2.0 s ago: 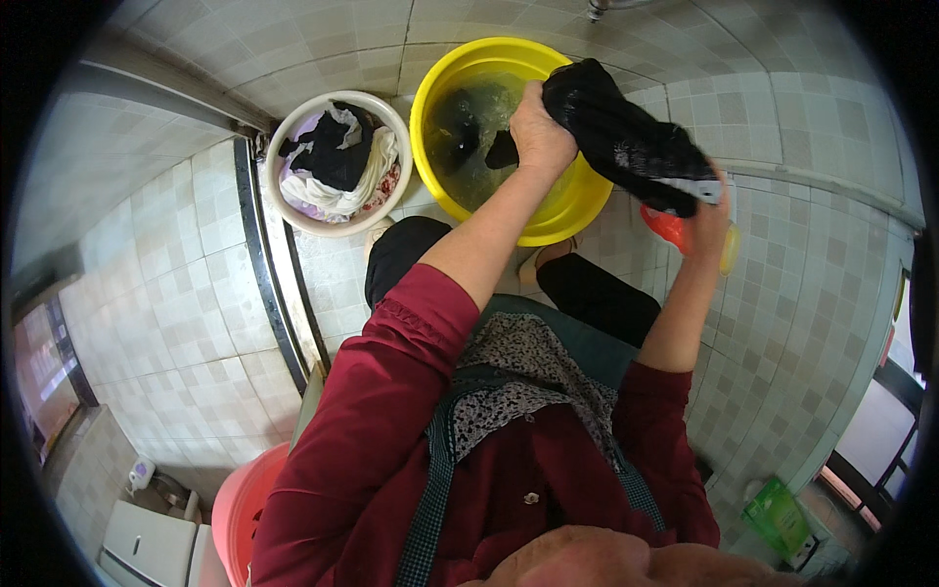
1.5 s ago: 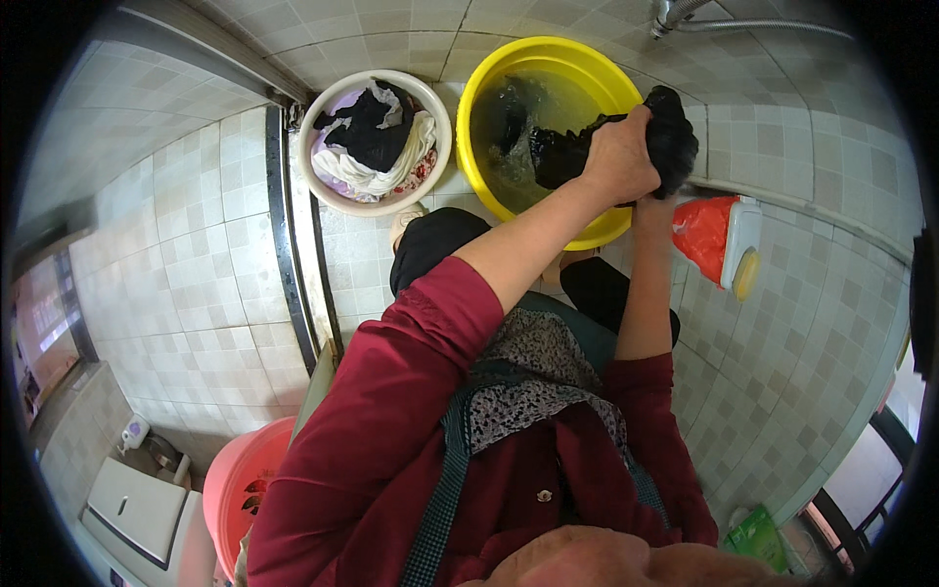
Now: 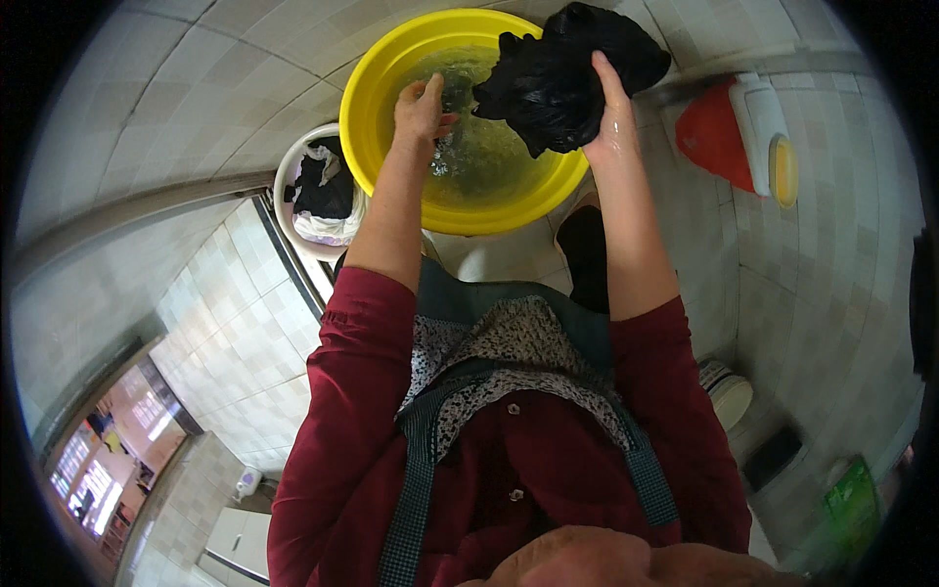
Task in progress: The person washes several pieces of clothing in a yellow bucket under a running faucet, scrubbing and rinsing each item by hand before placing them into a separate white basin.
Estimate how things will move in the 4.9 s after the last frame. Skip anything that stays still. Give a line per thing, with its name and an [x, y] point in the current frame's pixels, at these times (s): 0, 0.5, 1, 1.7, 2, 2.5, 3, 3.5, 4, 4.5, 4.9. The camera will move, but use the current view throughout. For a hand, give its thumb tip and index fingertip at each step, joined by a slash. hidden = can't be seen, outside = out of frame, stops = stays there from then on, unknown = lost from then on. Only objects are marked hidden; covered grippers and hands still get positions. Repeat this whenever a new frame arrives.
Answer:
yellow plastic bucket: [464, 123] [464, 123] [464, 123] [464, 123] [464, 123] [464, 123] [464, 123] [464, 123] [478, 113] [509, 130] [558, 185]
black garment: [565, 81] [586, 96] [579, 92] [539, 108] hidden hidden hidden hidden hidden hidden hidden
black garment with white logo: [455, 92] [440, 132] [429, 119] [550, 14] [516, 69] [460, 102] [463, 106] [397, 83] [344, 93] [418, 90] [482, 105]
left hand: [439, 74]/[423, 82] [465, 176]/[449, 163] [454, 38]/[446, 45] unknown
right hand: [595, 55]/[575, 51] [594, 82]/[592, 68] [571, 84]/[577, 69] [554, 71]/[562, 65] [575, 50]/[542, 38] [497, 74]/[465, 65] [509, 84]/[508, 73] [481, 184]/[486, 158] [554, 186]/[554, 184] [545, 216]/[549, 213] [585, 269]/[587, 264]

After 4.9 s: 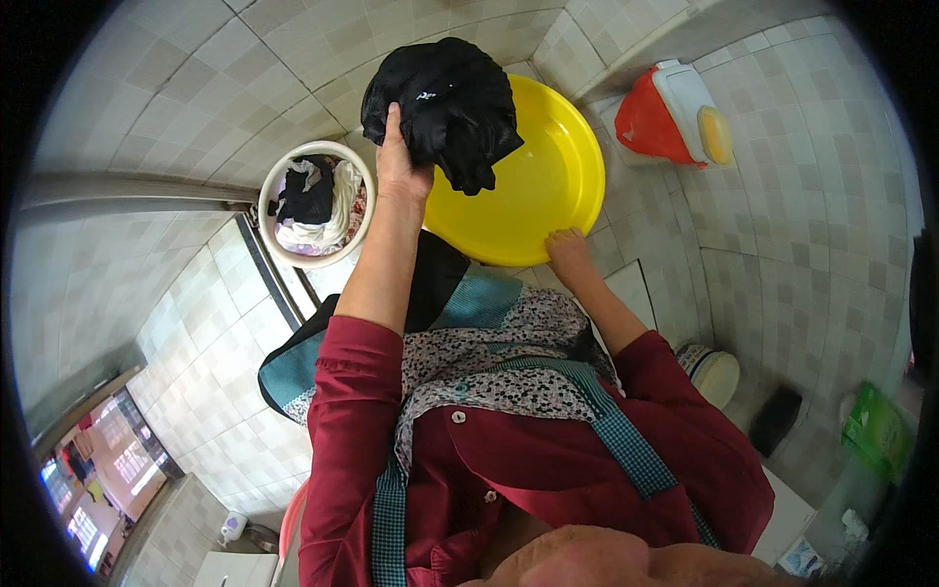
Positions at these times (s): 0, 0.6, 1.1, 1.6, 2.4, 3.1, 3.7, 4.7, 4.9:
yellow plastic bucket: [514, 176] [558, 217] [549, 173] [537, 151] [530, 155] [517, 141] [511, 132] stops
black garment with white logo: [443, 110] [509, 118] [443, 85] [393, 69] [530, 61] [532, 50] [535, 38] [525, 30] [531, 31]
left hand: [392, 106]/[410, 101] [465, 102]/[468, 106] [401, 84]/[401, 79] [346, 71]/[342, 67] [489, 48]/[495, 49] [499, 38]/[499, 37] [505, 28]/[502, 25] [500, 22]/[492, 20] [504, 20]/[497, 19]
right hand: [549, 252]/[550, 247] [582, 302]/[574, 293] [616, 243]/[600, 239] [604, 191]/[593, 190] [604, 172]/[601, 169] [605, 148]/[597, 144] [607, 133]/[598, 124] [608, 114]/[607, 102] [611, 115]/[616, 107]

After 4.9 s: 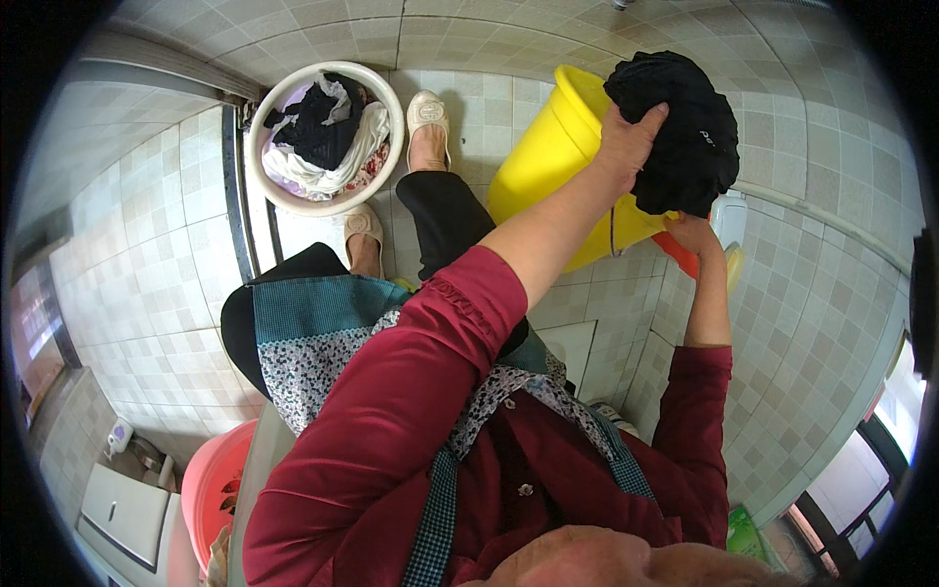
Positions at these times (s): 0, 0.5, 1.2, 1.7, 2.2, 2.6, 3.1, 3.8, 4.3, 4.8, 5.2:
yellow plastic bucket: [572, 173] [573, 174] [573, 172] [574, 172] [571, 175] [564, 247] [575, 289] [580, 299] [577, 304] [569, 289] [576, 261]
black garment with white logo: [676, 132] [681, 138] [680, 129] [680, 124] [671, 115] [654, 149] [641, 179] [626, 193] [624, 197] [589, 162] [577, 148]
left hand: [666, 108]/[652, 91] [671, 112]/[657, 94] [671, 107]/[655, 87] [668, 98]/[650, 80] [663, 98]/[644, 80] [647, 126]/[632, 112] [636, 158]/[628, 141] [624, 174]/[617, 159] [623, 180]/[614, 163] [581, 144]/[564, 128] [560, 128]/[548, 115]
right hand: [663, 215]/[667, 206] [666, 220]/[667, 218] [673, 212]/[672, 197] [677, 204]/[675, 196] [671, 199]/[674, 183] [637, 242]/[641, 233] [636, 313]/[633, 306] [638, 338]/[633, 332] [629, 331]/[625, 328] [632, 318]/[622, 334] [624, 334]/[608, 327]

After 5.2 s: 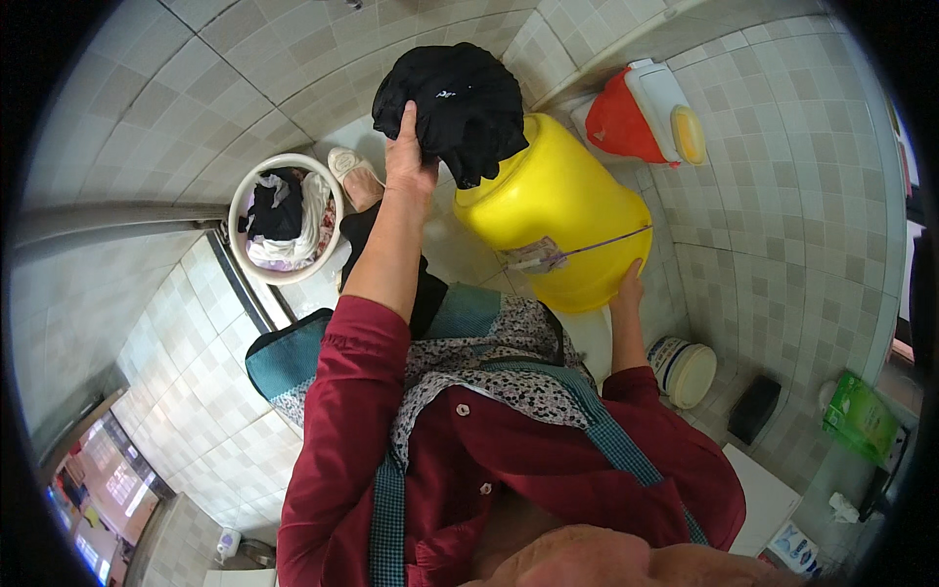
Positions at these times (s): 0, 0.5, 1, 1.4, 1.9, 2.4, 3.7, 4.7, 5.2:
yellow plastic bucket: [558, 214] [576, 186] [545, 151] [501, 112] [470, 107] [470, 109] [413, 131] stops
black garment with white logo: [453, 110] [447, 102] [461, 96] [455, 86] [364, 85] [384, 90] [411, 145] stops
black bra with gray straps: [274, 205] [274, 205] [274, 205] [274, 205] [274, 205] [274, 205] hidden [270, 207] [153, 177]
left hand: [412, 103]/[412, 101] [402, 100]/[408, 98] [406, 93]/[423, 91] [388, 85]/[412, 73] [294, 114]/[310, 93] [308, 112]/[316, 95] [367, 96]/[358, 88] [252, 209]/[248, 207] [106, 202]/[109, 158]
right hand: [638, 259]/[624, 262] [654, 250]/[637, 244] [576, 173]/[583, 183] [477, 165]/[487, 157] [449, 198]/[450, 175] [410, 169]/[416, 159] [352, 224]/[356, 223] [390, 198]/[399, 195] [396, 189]/[403, 183]

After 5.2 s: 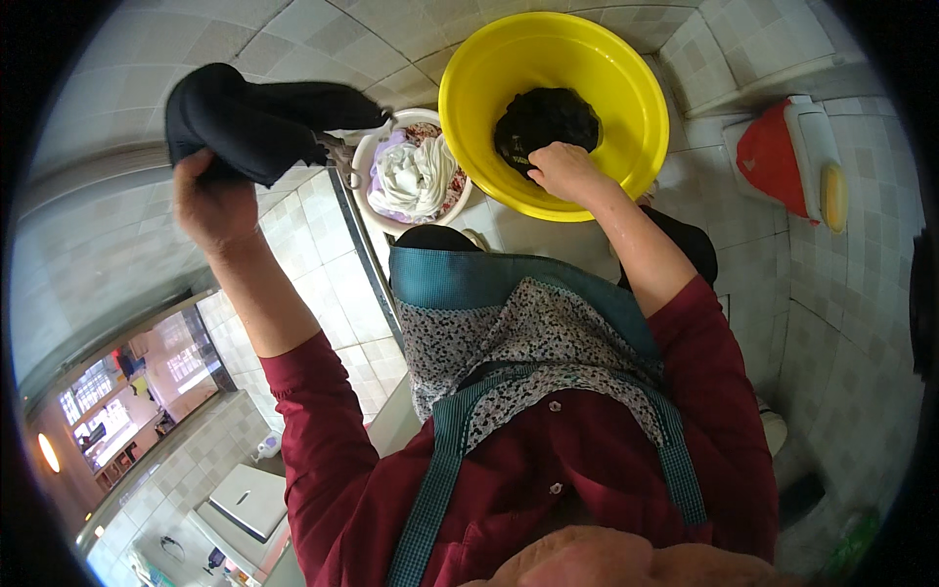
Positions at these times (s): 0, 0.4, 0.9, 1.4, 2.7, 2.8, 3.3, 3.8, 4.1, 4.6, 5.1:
black bra with gray straps: [264, 125] [443, 68] [561, 126] [561, 126] [561, 126] [561, 126] [561, 126] [561, 126] [563, 138] [558, 139] [553, 128]
left hand: [200, 157]/[205, 111] [335, 35]/[348, 16] outside outside [493, 56]/[510, 28] [493, 87]/[509, 62] [513, 138]/[518, 116] [521, 132]/[522, 114] [528, 126]/[521, 111] [555, 162]/[561, 158] [515, 92]/[505, 92]
right hand: [534, 174]/[542, 169] [559, 170]/[566, 163] [562, 177]/[568, 171] [562, 176]/[566, 171] [550, 182]/[540, 172] [546, 182]/[537, 173] [541, 177]/[537, 171] [541, 185]/[537, 183] [545, 193]/[544, 194] [541, 198]/[542, 199] [552, 176]/[558, 172]

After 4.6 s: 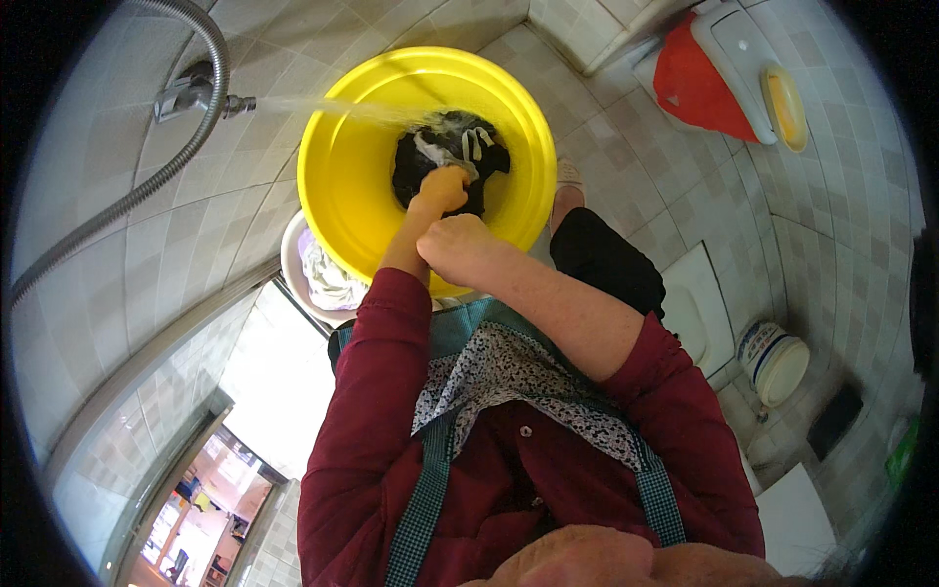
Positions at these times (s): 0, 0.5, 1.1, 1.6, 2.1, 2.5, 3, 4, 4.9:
black bra with gray straps: [452, 158] [438, 155] [427, 195] [440, 150] [434, 127] [436, 145] [416, 141] [412, 131] [417, 133]
left hand: [458, 184]/[463, 175] [386, 140]/[379, 142] [387, 194]/[400, 177] [381, 144]/[352, 127] [396, 138]/[386, 126] [388, 130]/[426, 135] [389, 140]/[407, 127] [376, 141]/[373, 153] [384, 131]/[388, 120]
right hand: [442, 257]/[445, 256] [443, 231]/[449, 220] [446, 172]/[417, 127] [462, 125]/[477, 98] [449, 100]/[453, 85] [405, 161]/[413, 148] [369, 144]/[398, 139] [432, 110]/[431, 97] [398, 97]/[416, 100]

